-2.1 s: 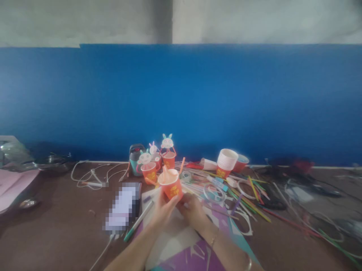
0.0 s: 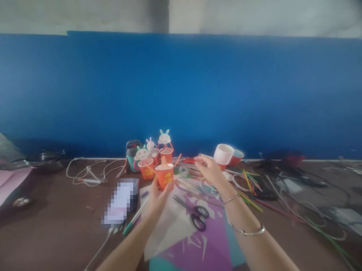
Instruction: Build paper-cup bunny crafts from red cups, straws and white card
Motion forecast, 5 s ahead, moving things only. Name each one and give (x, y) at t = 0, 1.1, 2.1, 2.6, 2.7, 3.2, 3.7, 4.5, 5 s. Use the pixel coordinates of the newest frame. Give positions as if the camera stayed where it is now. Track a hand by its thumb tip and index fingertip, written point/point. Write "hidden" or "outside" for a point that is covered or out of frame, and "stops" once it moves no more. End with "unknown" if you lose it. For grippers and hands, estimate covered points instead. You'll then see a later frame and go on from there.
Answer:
red paper cup with cut arm strips: (165, 176) (169, 178) (170, 177) (170, 179) (170, 179) (178, 175) (185, 180) (187, 180) (188, 185)
small clear tape roll: (184, 172) (189, 173) (184, 176) (189, 176) (190, 176) (193, 179) hidden hidden hidden
left hand: (170, 182)/(165, 176) (172, 186)/(162, 176) (177, 172)/(179, 168) (168, 173)/(164, 167) (169, 176)/(163, 172) (180, 180)/(170, 164) (187, 189)/(181, 166) (189, 189)/(183, 170) (186, 196)/(187, 176)
right hand: (197, 162)/(193, 161) (192, 171)/(194, 173) (184, 182)/(182, 178) (192, 180)/(190, 178) (194, 181)/(191, 180) (200, 167)/(199, 163) (199, 169)/(197, 173) (198, 168)/(199, 178) (198, 171)/(195, 173)

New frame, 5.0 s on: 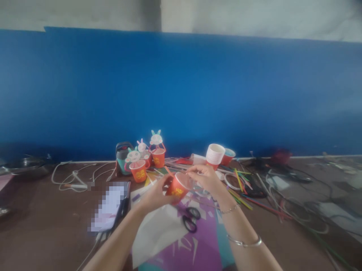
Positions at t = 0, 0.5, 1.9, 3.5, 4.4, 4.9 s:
red paper cup with cut arm strips: (178, 187) (173, 179) (172, 191) (179, 190) (179, 192) (173, 192)
left hand: (177, 198)/(177, 177) (176, 185)/(170, 172) (171, 174)/(170, 177) (174, 179)/(172, 181) (174, 184)/(181, 173) (168, 175)/(174, 170)
right hand: (188, 172)/(186, 174) (192, 163)/(185, 168) (180, 170)/(174, 176) (177, 191)/(176, 181) (177, 195)/(177, 168) (174, 189)/(174, 163)

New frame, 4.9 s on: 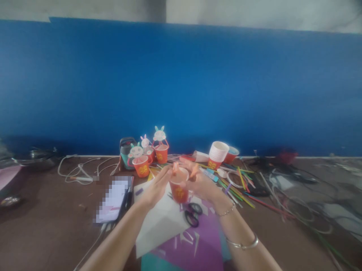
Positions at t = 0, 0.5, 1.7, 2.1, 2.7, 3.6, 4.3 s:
red paper cup with cut arm strips: (179, 187) (175, 188) hidden (160, 187) stops
black-handled scissors: (189, 212) (189, 212) (212, 198) hidden hidden (225, 206) (225, 206)
small clear tape roll: hidden hidden (187, 176) (187, 176) (183, 183) (178, 218) hidden
white marker with teal ends: hidden hidden (132, 214) (132, 214) (132, 214) (132, 214) (113, 209)
white card sheet: (161, 222) (161, 222) (161, 222) (164, 212) (168, 209) (164, 207) (164, 207)
right hand: (178, 185)/(178, 160) (182, 170)/(174, 168) (215, 199)/(210, 195) unknown

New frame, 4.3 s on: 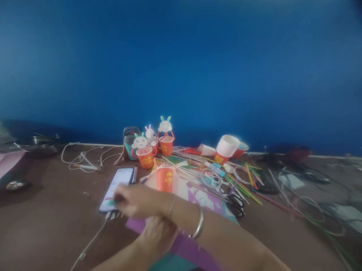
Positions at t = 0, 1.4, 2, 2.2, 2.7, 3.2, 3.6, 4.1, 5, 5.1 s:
white marker with teal ends: (118, 201) (198, 193) (204, 189) (202, 194) (200, 200) (199, 201) (201, 201) (204, 209) (209, 233) (209, 235)
left hand: (176, 221)/(181, 213) (180, 222)/(181, 206) (180, 221)/(183, 218) (179, 222)/(183, 220) stops
right hand: (121, 206)/(118, 201) (199, 184)/(191, 178) (200, 181)/(196, 190) (196, 185)/(195, 198) (191, 196)/(194, 201) (189, 197)/(193, 203) (190, 198)/(193, 204) (190, 202)/(195, 209) (194, 218)/(197, 227) (194, 220)/(196, 228)

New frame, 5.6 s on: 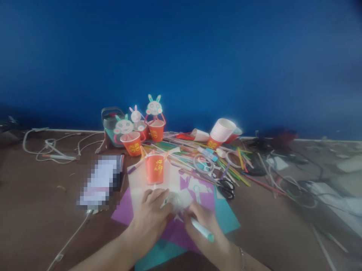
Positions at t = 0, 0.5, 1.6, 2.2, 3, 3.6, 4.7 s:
white marker with teal ends: (200, 228) (210, 226) (187, 235) (186, 240) (196, 227) (202, 216) (185, 203)
right hand: (186, 214)/(189, 223) (190, 214)/(195, 223) (178, 229)/(179, 230) (179, 228)/(178, 234) (184, 222)/(186, 224) (187, 213)/(191, 217) (178, 209)/(172, 193)

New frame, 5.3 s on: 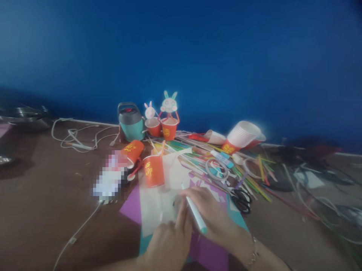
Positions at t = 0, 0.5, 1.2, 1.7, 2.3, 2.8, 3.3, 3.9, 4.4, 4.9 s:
white marker with teal ends: (195, 211) (196, 213) (166, 195) (157, 204) (156, 197) (160, 200) (156, 204) (155, 208) (156, 203) (156, 199)
left hand: (179, 232)/(189, 210) (181, 231)/(189, 216) (189, 232)/(186, 221) (189, 232)/(187, 217) (190, 236)/(189, 216) (190, 232)/(187, 218) (189, 233)/(189, 215) (187, 234)/(188, 217) (189, 233)/(189, 215) (187, 231)/(188, 213)
right hand: (194, 213)/(180, 196) (199, 215)/(179, 197) (166, 204)/(167, 210) (163, 212)/(170, 214) (162, 205)/(165, 207) (164, 211)/(171, 208) (165, 215)/(170, 211) (162, 219)/(166, 215) (164, 215)/(169, 212) (164, 211)/(170, 207)

